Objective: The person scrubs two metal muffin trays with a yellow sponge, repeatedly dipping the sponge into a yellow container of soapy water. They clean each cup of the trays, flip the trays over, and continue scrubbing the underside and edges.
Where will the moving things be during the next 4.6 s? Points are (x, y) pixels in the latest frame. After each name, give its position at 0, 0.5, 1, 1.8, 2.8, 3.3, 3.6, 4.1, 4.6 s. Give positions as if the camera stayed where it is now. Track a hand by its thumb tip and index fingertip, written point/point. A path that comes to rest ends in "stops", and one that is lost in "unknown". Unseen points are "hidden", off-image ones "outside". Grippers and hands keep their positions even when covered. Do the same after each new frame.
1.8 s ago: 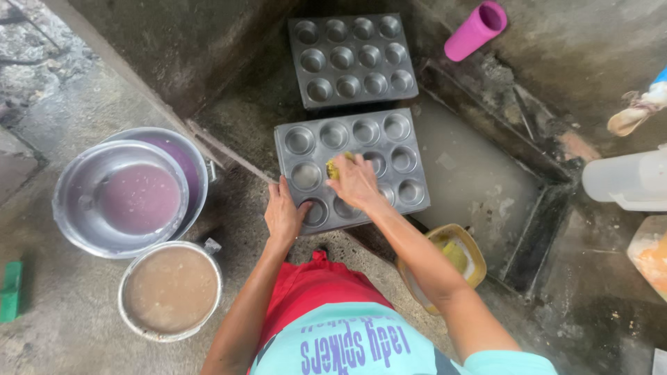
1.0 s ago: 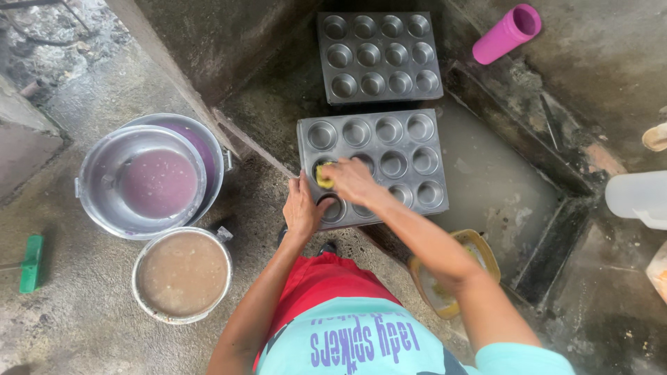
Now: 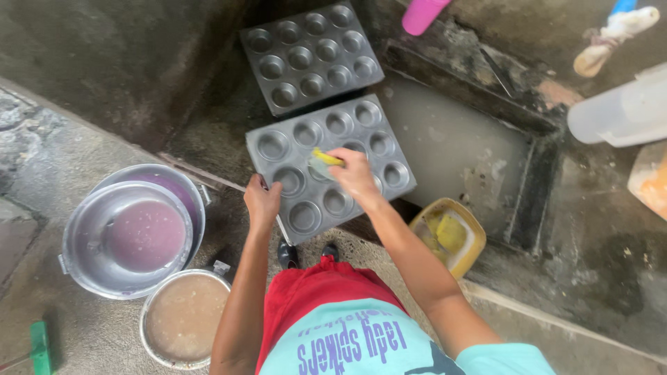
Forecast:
metal muffin tray: (330, 167) (335, 116) (343, 125) (351, 135) (362, 136) (367, 142) (354, 125) (308, 72) (320, 64)
yellow sponge: (326, 160) (408, 172) (395, 164) (349, 185) (321, 212) (301, 223) (308, 223) (357, 170) (397, 206)
left hand: (277, 183)/(268, 184) (283, 156)/(285, 155) (285, 162)/(287, 160) (287, 165)/(291, 160) (285, 166)/(290, 159) (288, 169)/(292, 158) (279, 157)/(283, 149) (267, 81)/(252, 65) (325, 98)/(314, 63)
right hand: (332, 168)/(327, 155) (409, 184)/(408, 177) (389, 177)/(391, 173) (346, 201)/(347, 195) (329, 219)/(319, 218) (305, 225)/(301, 213) (315, 229)/(304, 217) (354, 182)/(357, 169) (394, 214)/(401, 204)

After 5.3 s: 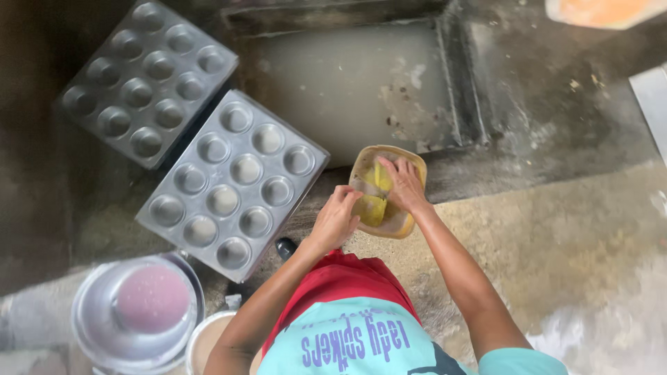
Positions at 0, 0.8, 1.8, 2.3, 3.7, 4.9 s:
yellow sponge: (371, 206) (238, 152) (215, 114) (200, 148) (205, 217) (194, 217)
left hand: (357, 219)/(359, 194) (237, 217)/(210, 205) (240, 224)/(215, 206) (240, 225)/(215, 207) (227, 245)/(166, 244) (231, 248)/(173, 256)
right hand: (397, 188)/(384, 159) (249, 167)/(252, 150) (212, 141)/(220, 127) (214, 170)/(211, 161) (218, 231)/(218, 215) (208, 226)/(190, 230)

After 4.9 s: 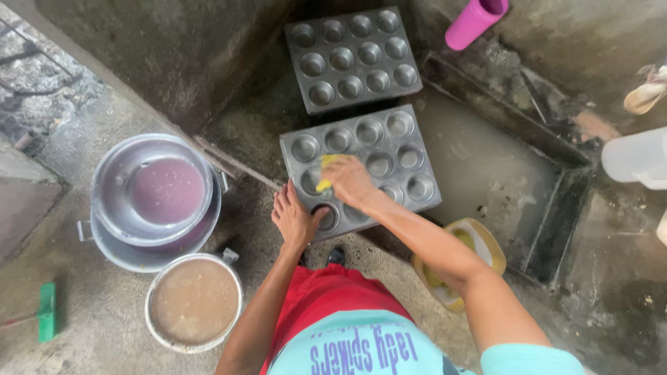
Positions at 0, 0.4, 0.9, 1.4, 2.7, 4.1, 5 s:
metal muffin tray: (361, 171) (361, 171) (361, 171) (361, 171) (380, 131) (383, 144) (394, 145)
yellow sponge: (330, 169) (341, 135) (322, 138) (308, 149) (429, 179) (352, 203) (325, 210)
left hand: (328, 211)/(287, 182) (309, 188)/(285, 170) (307, 188)/(286, 170) (307, 185)/(289, 172) (308, 163)/(312, 161) (310, 173)/(313, 165) (316, 172)/(319, 165)
right hand: (333, 183)/(320, 174) (326, 159)/(334, 150) (337, 147)/(326, 137) (304, 168)/(307, 151) (434, 197)/(434, 192) (352, 217)/(360, 217) (312, 224)/(322, 214)

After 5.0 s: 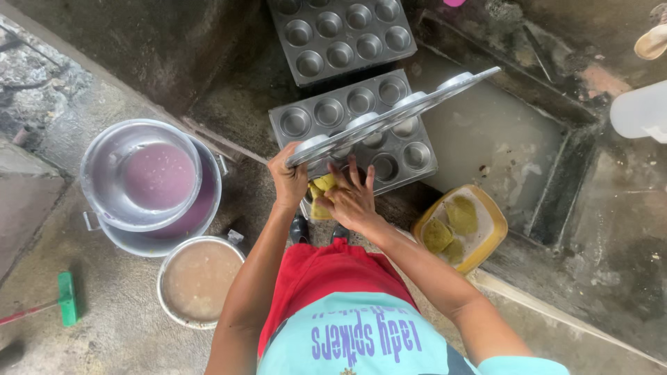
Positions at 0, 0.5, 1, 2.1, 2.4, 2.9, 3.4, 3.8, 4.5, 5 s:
metal muffin tray: (384, 121) (373, 119) (345, 83) (348, 35) stops
yellow sponge: (321, 194) (307, 184) (449, 152) (463, 131) (428, 150) (421, 131) (391, 126) (378, 152) (344, 146) (297, 176)
left hand: (305, 155)/(307, 148) (301, 155)/(304, 150) (289, 124)/(287, 110) (386, 155)/(384, 127) (388, 200)/(374, 155) (380, 209)/(371, 157) (374, 209)/(366, 158) (373, 207)/(364, 162) (352, 218)/(343, 191) (350, 215)/(342, 190)
right hand: (308, 208)/(319, 198) (315, 195)/(314, 188) (452, 148)/(452, 141) (451, 152)/(456, 145) (431, 155)/(428, 151) (407, 144)/(413, 135) (390, 143)/(391, 135) (367, 150)/(376, 139) (336, 171)/(340, 152) (305, 177)/(305, 168)

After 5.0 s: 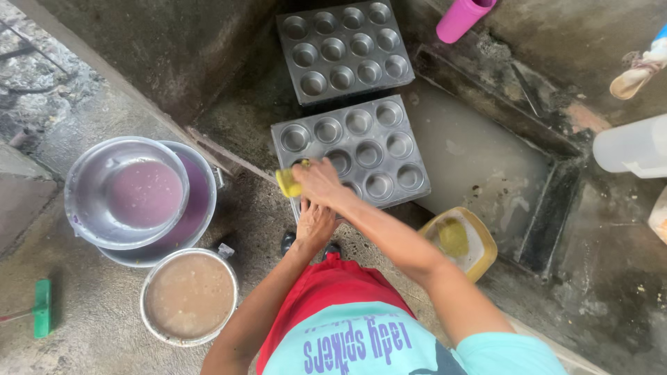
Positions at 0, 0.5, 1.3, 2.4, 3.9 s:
yellow sponge: (290, 180) (362, 133) (389, 114) (338, 129) (394, 123)
left hand: (340, 222)/(334, 197) (356, 203)/(344, 174) (365, 200)/(348, 161) (364, 197)/(346, 164) (301, 175)/(283, 171)
right hand: (298, 181)/(298, 173) (364, 133)/(365, 131) (369, 134)/(371, 130) (331, 144)/(336, 133) (399, 126)/(394, 121)

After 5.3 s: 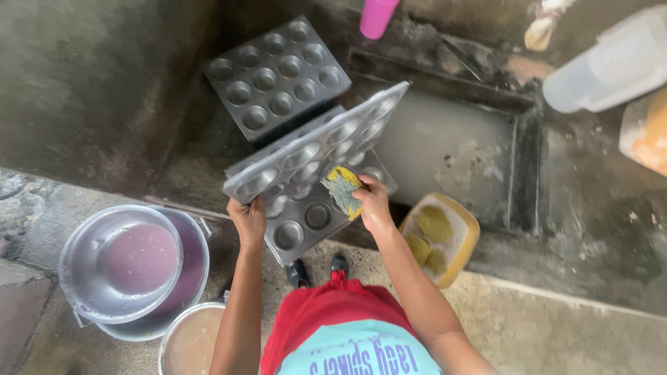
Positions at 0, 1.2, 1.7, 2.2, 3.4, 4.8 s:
metal muffin tray: (315, 151) (276, 71) (278, 86) stops
yellow sponge: (344, 191) (375, 174) (365, 154) (319, 162) (276, 222) (309, 232)
left hand: (257, 189)/(257, 183) (257, 100)/(230, 82) (340, 231)/(315, 188) (337, 239)/(304, 198) (289, 236)/(245, 225) (264, 220)/(240, 208)
right hand: (353, 191)/(351, 176) (384, 173)/(385, 164) (352, 168)/(356, 152) (319, 193)/(325, 187) (278, 228)/(272, 216) (319, 250)/(318, 230)

